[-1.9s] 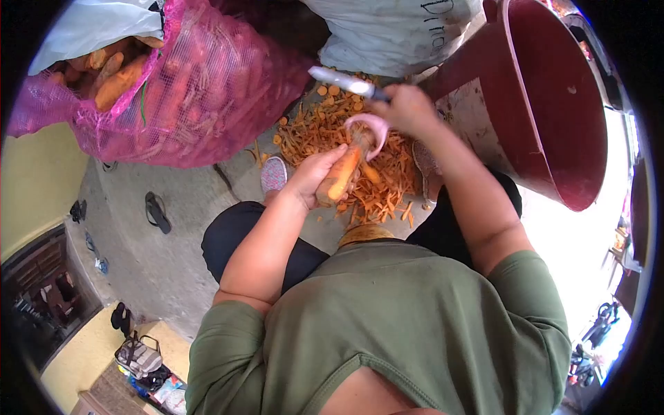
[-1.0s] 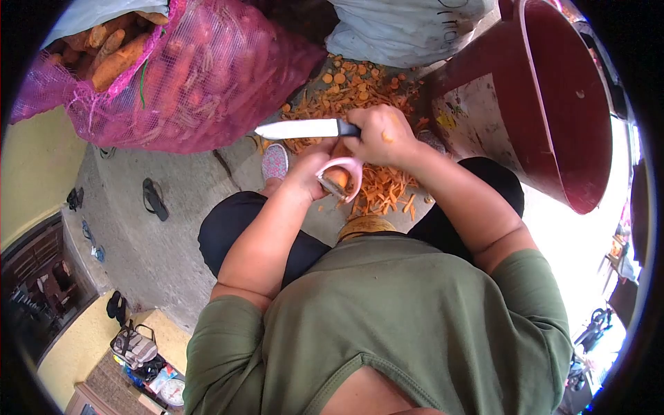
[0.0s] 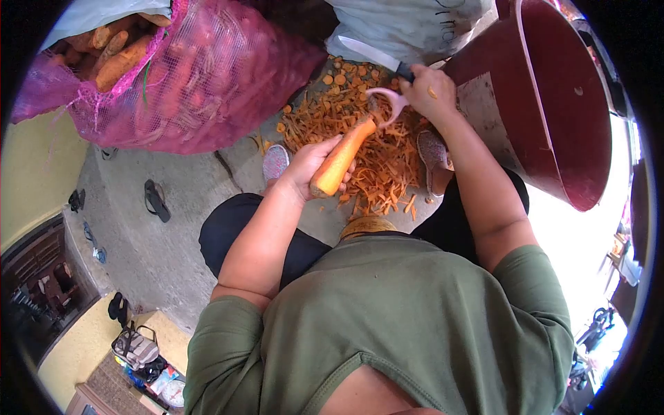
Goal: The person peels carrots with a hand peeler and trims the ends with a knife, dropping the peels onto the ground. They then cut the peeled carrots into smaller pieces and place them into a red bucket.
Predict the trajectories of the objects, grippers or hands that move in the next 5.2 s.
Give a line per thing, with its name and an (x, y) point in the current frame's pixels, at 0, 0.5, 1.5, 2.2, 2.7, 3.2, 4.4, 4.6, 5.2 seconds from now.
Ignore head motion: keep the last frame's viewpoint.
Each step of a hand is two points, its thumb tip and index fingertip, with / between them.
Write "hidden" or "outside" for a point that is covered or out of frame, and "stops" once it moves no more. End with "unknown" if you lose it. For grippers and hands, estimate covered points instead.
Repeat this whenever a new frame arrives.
black-handled knife: (382, 58) (329, 104) (365, 73) (413, 90) (404, 93) (366, 122) (384, 94) (371, 111) (341, 143)
pink peeler: (392, 103) (357, 151) (380, 125) (413, 140) (406, 141) (385, 171) (391, 143) (389, 158) (367, 190)
long slender carrot: (342, 157) (337, 168) (337, 166) (340, 204) (338, 192) (337, 197) (341, 194) (342, 196) (338, 207)
left hand: (335, 135)/(354, 149) (334, 129)/(351, 138) (337, 143)/(354, 160) (344, 209)/(359, 218) (347, 195)/(366, 202) (348, 194)/(365, 203) (351, 193)/(366, 198) (353, 195)/(366, 198) (358, 197)/(373, 195)
right hand: (402, 81)/(410, 76) (360, 122)/(368, 113) (389, 100)/(393, 83) (416, 126)/(424, 114) (422, 126)/(424, 115) (392, 148)/(396, 136) (406, 128)/(410, 117) (399, 138)/(403, 130) (375, 162)/(375, 152)

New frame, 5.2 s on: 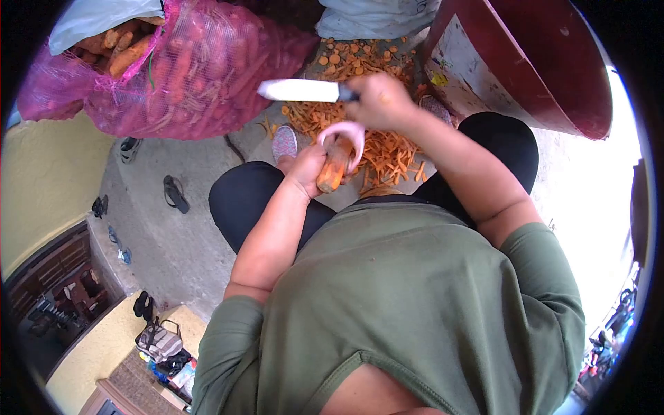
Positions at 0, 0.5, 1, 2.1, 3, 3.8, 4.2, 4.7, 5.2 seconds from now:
black-handled knife: (316, 91) (308, 107) (306, 118) (356, 45) (394, 67) (360, 92) (343, 82) (356, 76) (307, 85)
pink peeler: (349, 133) (346, 144) (343, 152) (371, 88) (392, 95) (355, 115) (367, 92) (382, 100) (342, 120)
long slender carrot: (334, 166) (332, 168) (330, 172) (335, 155) (367, 96) (371, 89) (348, 97) (355, 129) (334, 138)
left hand: (338, 138)/(356, 138) (328, 136)/(345, 139) (328, 133)/(344, 138) (328, 138)/(343, 141) (313, 123)/(313, 128) (302, 125)/(307, 127) (304, 117)/(307, 116) (330, 132)/(337, 132) (329, 110)/(343, 107)
right hand: (351, 104)/(351, 97) (347, 115)/(351, 105) (345, 121)/(346, 113) (380, 69)/(385, 62) (404, 89)/(411, 91) (364, 108)/(371, 114) (350, 94)/(358, 100) (362, 93)/(369, 103) (344, 87)/(351, 80)

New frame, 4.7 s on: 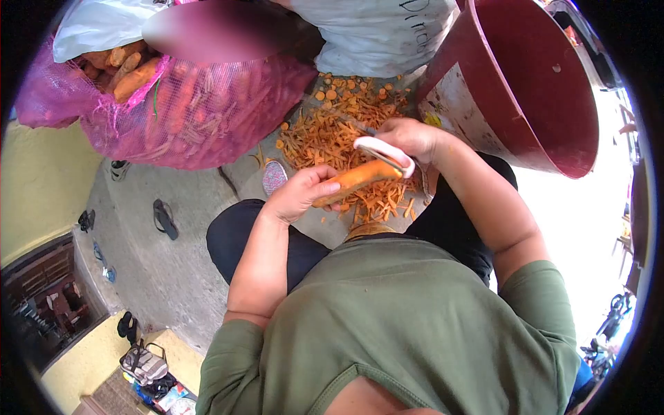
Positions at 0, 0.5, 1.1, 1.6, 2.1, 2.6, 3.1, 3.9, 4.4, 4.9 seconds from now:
black-handled knife: (363, 129) (316, 134) (313, 140) (320, 135) (319, 141) (322, 133) (355, 83) (381, 57) (375, 91) (367, 96)
pink peeler: (386, 154) (348, 171) (348, 175) (354, 167) (351, 174) (352, 164) (375, 122) (388, 102) (372, 118) (363, 151)
long slender carrot: (358, 179) (337, 185) (336, 187) (341, 179) (338, 176) (340, 182) (346, 170) (342, 170) (340, 168) (312, 155)
left hand: (336, 184)/(342, 183) (334, 160)/(348, 157) (327, 162)/(345, 163) (334, 163)/(346, 160) (331, 154)/(345, 159) (335, 161)/(348, 166) (337, 166)/(347, 170) (332, 164)/(348, 170) (341, 169)/(345, 155) (313, 144)/(311, 129)
right hand: (368, 146)/(373, 155) (352, 140)/(358, 132) (347, 149)/(349, 138) (357, 142)/(359, 128) (356, 145)/(360, 138) (360, 135)/(364, 124) (380, 102)/(389, 94) (392, 86)/(399, 80) (367, 101)/(375, 107) (351, 141)/(360, 160)

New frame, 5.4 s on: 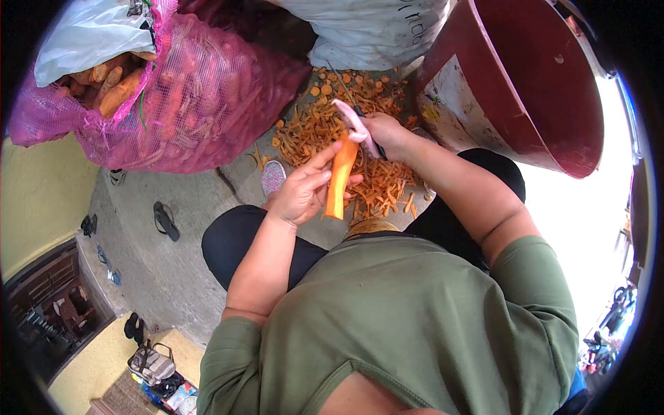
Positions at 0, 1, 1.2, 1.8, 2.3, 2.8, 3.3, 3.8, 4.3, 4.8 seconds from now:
black-handled knife: (351, 99) (322, 153) (324, 154) (347, 154) (355, 149) (349, 145) (339, 114) (317, 127) (321, 113) (353, 73)
pink peeler: (355, 128) (356, 183) (361, 180) (374, 179) (379, 176) (374, 171) (360, 141) (344, 167) (350, 151) (369, 114)
long slender carrot: (341, 174) (317, 178) (318, 185) (418, 83) hidden hidden hidden hidden hidden hidden
short thick carrot: (120, 93) (120, 93) (120, 93) (120, 93) (125, 85) (112, 97) (235, 143) (334, 170) (338, 178) (331, 171)
left hand: (333, 171)/(341, 144) (333, 173)/(332, 169) (335, 182)/(330, 178) (407, 51)/(404, 27) (137, 87)/(118, 91) (115, 104)/(94, 105) (189, 142)/(218, 124) (319, 140)/(340, 141) (321, 147)/(343, 151) (320, 147)/(346, 155)
right hand: (347, 118)/(343, 129) (338, 162)/(367, 177) (343, 161)/(364, 173) (365, 165)/(386, 160) (368, 159)/(393, 154) (364, 154)/(388, 148) (351, 123)/(368, 139) (340, 142)/(353, 136) (357, 126)/(361, 121) (375, 98)/(380, 94)

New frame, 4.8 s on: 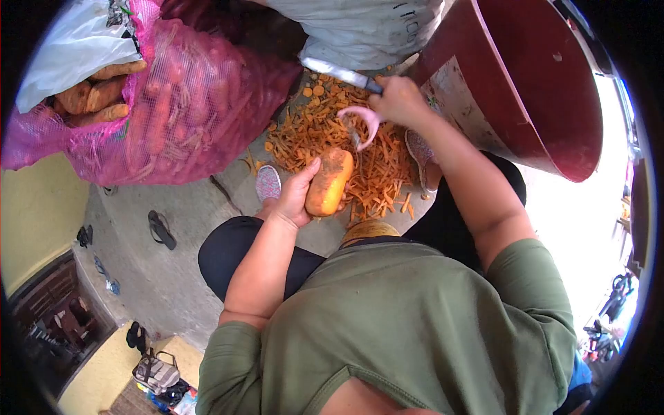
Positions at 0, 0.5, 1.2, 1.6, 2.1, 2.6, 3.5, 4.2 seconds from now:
black-handled knife: (348, 77) (335, 91) (325, 97) (307, 130) (307, 142) (306, 144) (308, 119) (338, 86)
pink peeler: (365, 119) (357, 134) (353, 140) (342, 168) (342, 176) (344, 176) (341, 158) (362, 123)
right hand: (371, 103)/(376, 99) (367, 113)/(372, 105) (360, 116)/(361, 108) (343, 140)/(346, 133) (343, 144)/(344, 136) (341, 147)/(344, 138) (343, 128)/(345, 121) (363, 105)/(367, 94)

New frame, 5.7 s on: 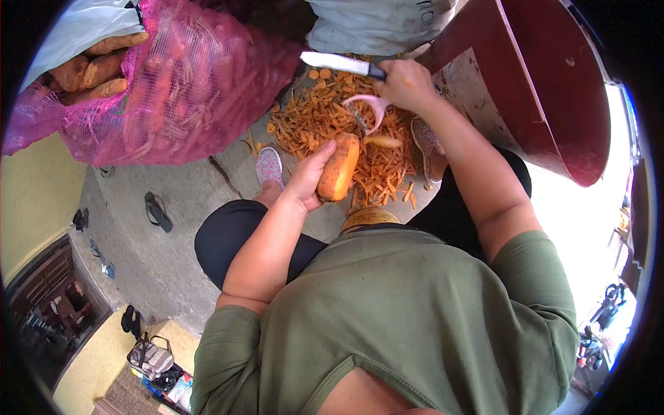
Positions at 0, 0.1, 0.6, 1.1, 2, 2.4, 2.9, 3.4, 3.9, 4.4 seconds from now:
black-handled knife: (349, 65) (340, 72) (351, 58) (360, 55) (348, 61) (343, 81) (354, 58) (335, 85) (315, 122) (317, 116)
pink peeler: (372, 106) (364, 119) (370, 105) (373, 101) (367, 107) (370, 118) (372, 103) (364, 129) (353, 156) (353, 154)
right hand: (378, 84)/(383, 76) (370, 93)/(374, 87) (378, 86)/(381, 79) (380, 83)/(385, 74) (374, 86)/(377, 81) (377, 97)/(383, 90) (378, 81)/(382, 73) (366, 103)/(370, 95) (354, 122)/(357, 114) (355, 123)/(359, 116)

